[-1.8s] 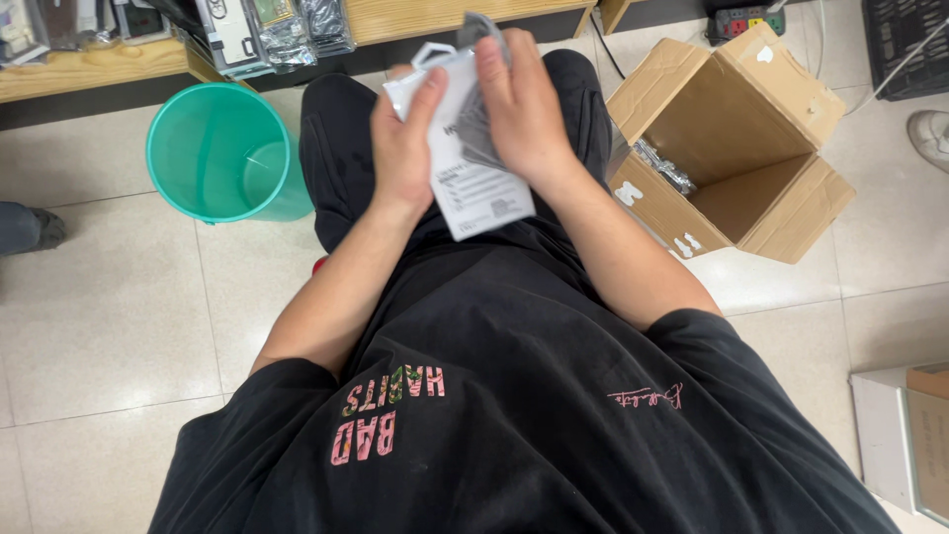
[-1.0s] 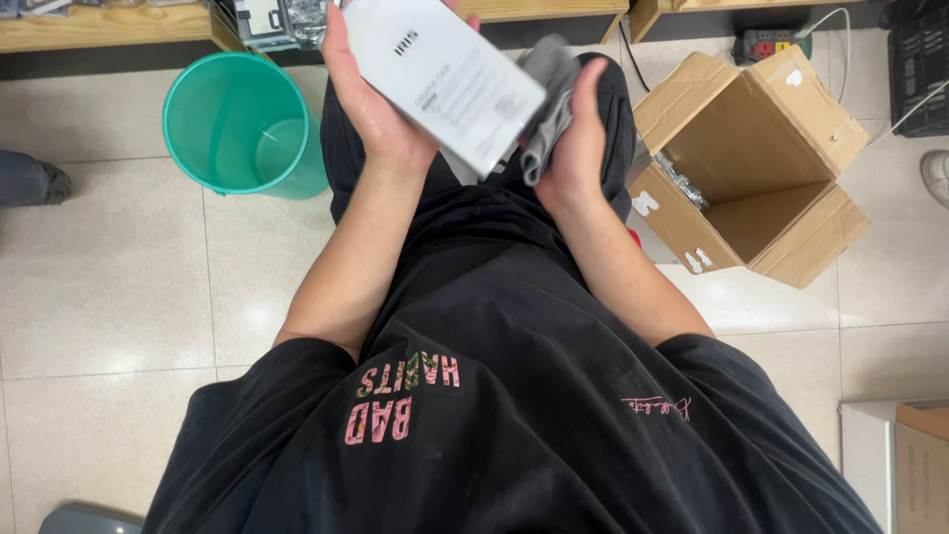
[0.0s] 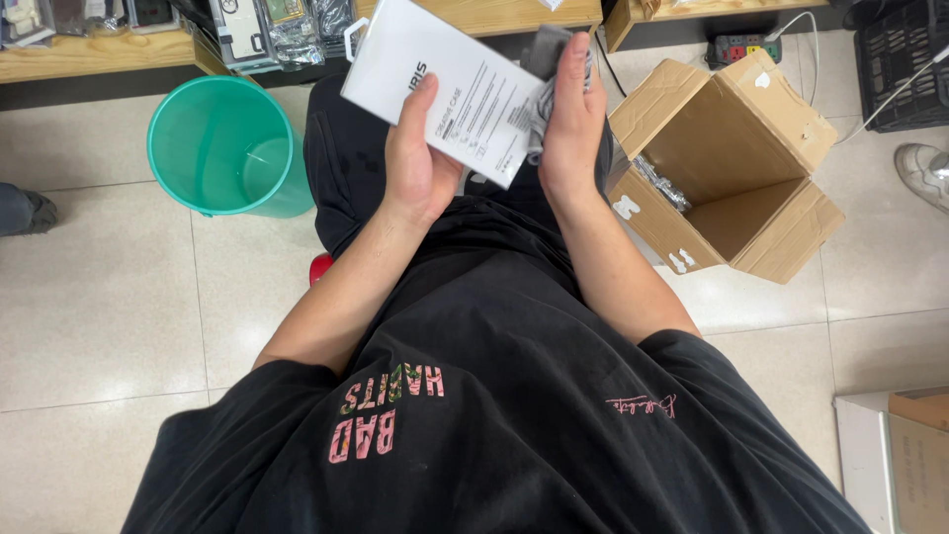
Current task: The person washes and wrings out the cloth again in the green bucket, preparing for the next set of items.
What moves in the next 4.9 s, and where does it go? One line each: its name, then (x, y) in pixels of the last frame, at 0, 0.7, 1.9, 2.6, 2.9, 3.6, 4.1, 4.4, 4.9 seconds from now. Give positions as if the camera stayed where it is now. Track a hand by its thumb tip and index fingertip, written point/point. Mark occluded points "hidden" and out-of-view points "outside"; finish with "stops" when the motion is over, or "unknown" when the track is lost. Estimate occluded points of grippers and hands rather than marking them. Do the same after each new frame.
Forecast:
white boxed phone case: (448, 89) (439, 86) (470, 152) (469, 134) (453, 168) (448, 172) (433, 132) (453, 166) (439, 152)
grey cloth: (546, 89) (468, 174) (578, 67) (395, 149) (449, 85) (421, 89) (385, 160) (448, 63) (394, 108)
left hand: (433, 90)/(453, 72) (434, 98)/(446, 91) (460, 145)/(478, 127) (402, 129)/(434, 97) (408, 114)/(473, 96) (418, 120)/(453, 111) (392, 115)/(443, 95) (436, 129)/(467, 100) (399, 105)/(448, 83)
right hand: (577, 54)/(546, 96) (463, 220)/(460, 141) (613, 32)/(570, 39) (416, 190)/(400, 129) (461, 123)/(467, 56) (421, 188)/(412, 79) (415, 250)/(375, 164) (446, 132)/(464, 28) (403, 183)/(376, 98)

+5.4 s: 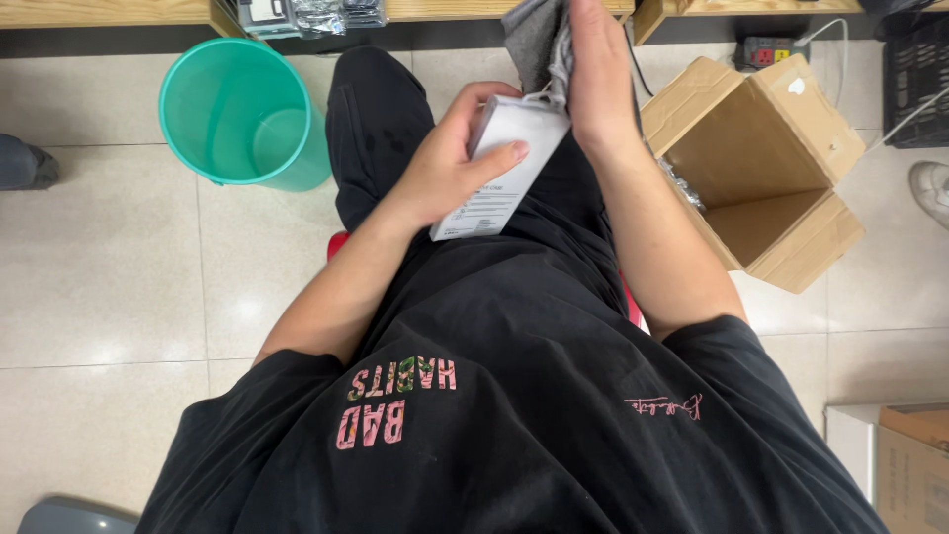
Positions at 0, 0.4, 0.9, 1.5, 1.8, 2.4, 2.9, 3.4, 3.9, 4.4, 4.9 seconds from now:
white boxed phone case: (501, 166) (512, 170) (489, 156) (500, 174) (500, 178) (502, 178) (523, 179) (528, 166) (475, 75) (478, 103) (458, 90)
grey cloth: (540, 44) (524, 104) (624, 90) (545, 137) (541, 145) (544, 154) (554, 147) (546, 121) (506, 145) (509, 177) (492, 151)
left hand: (521, 155)/(517, 109) (527, 165)/(513, 153) (485, 135)/(478, 118) (514, 161)/(506, 143) (518, 173)/(512, 155) (512, 167)/(504, 151) (520, 176)/(517, 161) (512, 138)/(504, 125) (407, 39)/(396, 20) (395, 38)/(486, 36) (416, 39)/(432, 31)
right hand: outside/(567, 25) (508, 120)/(519, 78) (658, 56)/(620, 68) (523, 149)/(543, 116) (521, 140)/(546, 125) (537, 158)/(538, 140) (560, 96)/(546, 119) (588, 108)/(553, 113) (493, 130)/(512, 143) (516, 125)/(474, 138) (530, 200)/(494, 116)

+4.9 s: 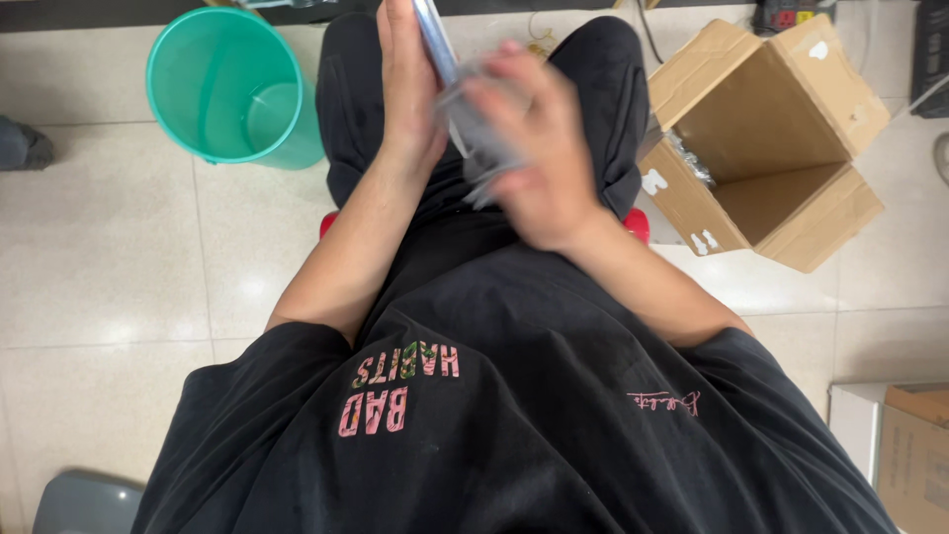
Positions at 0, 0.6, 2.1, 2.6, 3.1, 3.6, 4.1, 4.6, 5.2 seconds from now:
white boxed phone case: (445, 67) (476, 133) outside outside outside stops
grey cloth: (482, 133) (587, 33) outside (544, 6) (536, 10) (524, 8) outside outside outside
left hand: (402, 10)/(420, 1) (516, 119)/(476, 73) outside outside outside outside outside outside outside
right hand: (522, 187)/(484, 95) outside outside outside/(544, 8) outside/(541, 8) outside/(527, 4) outside outside outside

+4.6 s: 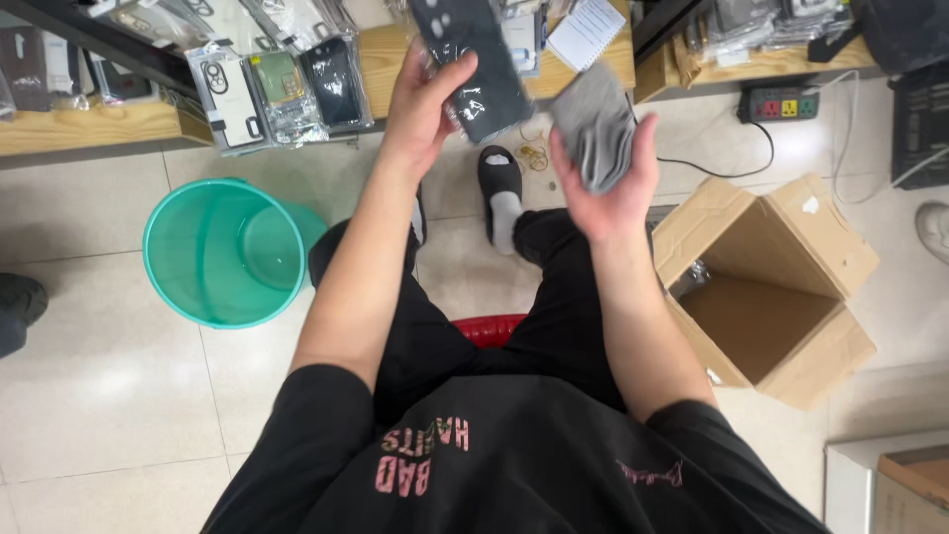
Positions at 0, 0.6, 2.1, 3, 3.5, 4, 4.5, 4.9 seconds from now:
grey cloth: (596, 126) (534, 49) (522, 47) (500, 67) (546, 44) (571, 65) (546, 62) (497, 108)
black phone case in clear bag: (472, 62) outside (520, 2) outside (561, 80) (563, 94) (529, 64) (472, 31)
left hand: (476, 74)/(459, 48) (487, 1)/(533, 1) (463, 44)/(535, 35) (453, 43)/(529, 37) (576, 92)/(561, 77) (569, 103)/(567, 84) (535, 72)/(519, 70) (423, 12)/(403, 11)
right hand: (641, 125)/(593, 109) (522, 91)/(537, 18) (505, 107)/(515, 50) (490, 113)/(496, 56) (547, 51)/(537, 33) (592, 47)/(583, 75) (562, 41)/(541, 65) (487, 94)/(490, 111)

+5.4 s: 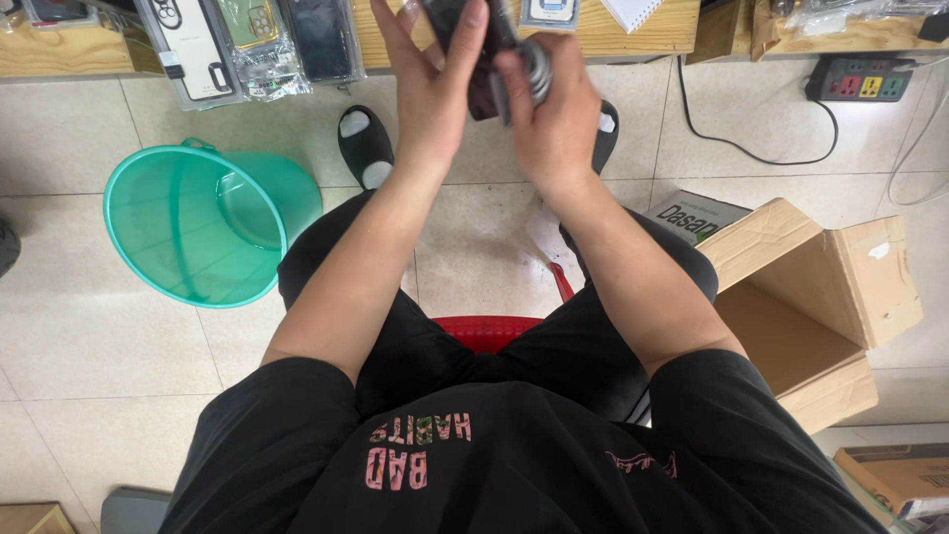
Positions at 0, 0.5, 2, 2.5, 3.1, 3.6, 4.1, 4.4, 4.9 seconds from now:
grey cloth: (523, 74) (514, 94) (535, 67) (530, 64) (555, 42) (522, 67) (594, 51) (515, 77) (572, 55)
black phone case in clear bag: (474, 44) (463, 66) (509, 96) (508, 120) (526, 136) (495, 141) (487, 132) (498, 153) (497, 113)
left hand: (473, 17)/outside (439, 29)/(471, 38) (466, 51)/(557, 41) (485, 54)/(521, 30) (547, 136)/(564, 84) (539, 120)/(539, 106) (508, 75)/(523, 62) (532, 117)/(538, 125) (515, 46)/(513, 32)
right hand: (510, 66)/(535, 58) (499, 91)/(511, 69) (529, 80)/(541, 8) (512, 75)/(520, 6) (589, 24)/(592, 61) (512, 67)/(521, 55) (632, 13)/(610, 68) (505, 95)/(503, 53) (624, 18)/(578, 20)

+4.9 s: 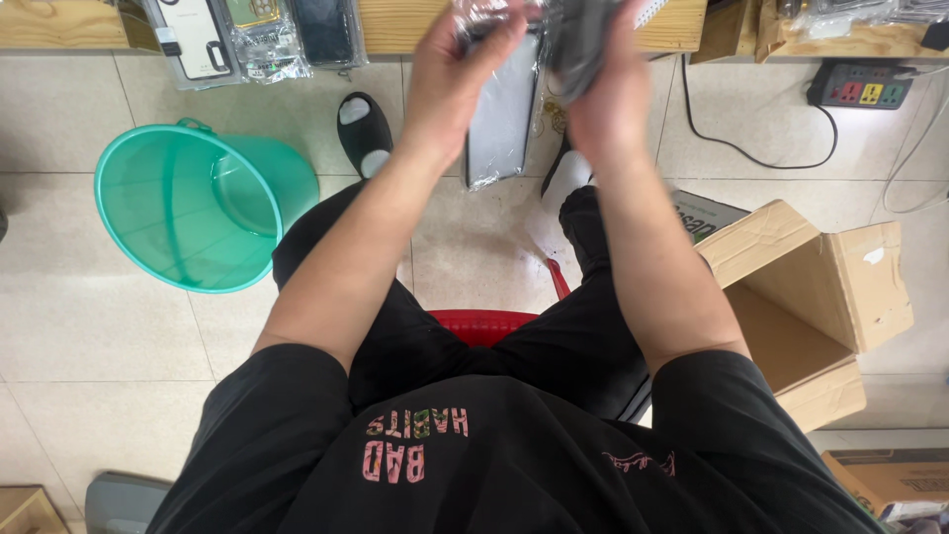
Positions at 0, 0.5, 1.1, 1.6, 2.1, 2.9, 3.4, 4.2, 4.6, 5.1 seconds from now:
grey cloth: (578, 44) (494, 88) (549, 34) (496, 80) (508, 30) (548, 2) (535, 14) (567, 29) (548, 52) (529, 53)
black phone case in clear bag: (501, 101) (423, 60) (504, 99) (428, 63) (469, 76) (493, 78) (499, 120) (509, 143) (509, 87) (455, 10)
left hand: (521, 32)/(520, 18) outside (511, 19)/(507, 15) outside (429, 4)/outside (435, 20)/outside (523, 73)/(554, 44) (538, 113)/(559, 79) (514, 21)/outside outside
right hand: (632, 8)/(586, 9) (476, 89)/(487, 88) (541, 49)/(533, 33) (488, 102)/(492, 68) (481, 88)/outside (532, 79)/outside (526, 54)/outside (566, 3)/(554, 63) (599, 12)/(550, 42) (505, 56)/(517, 50)

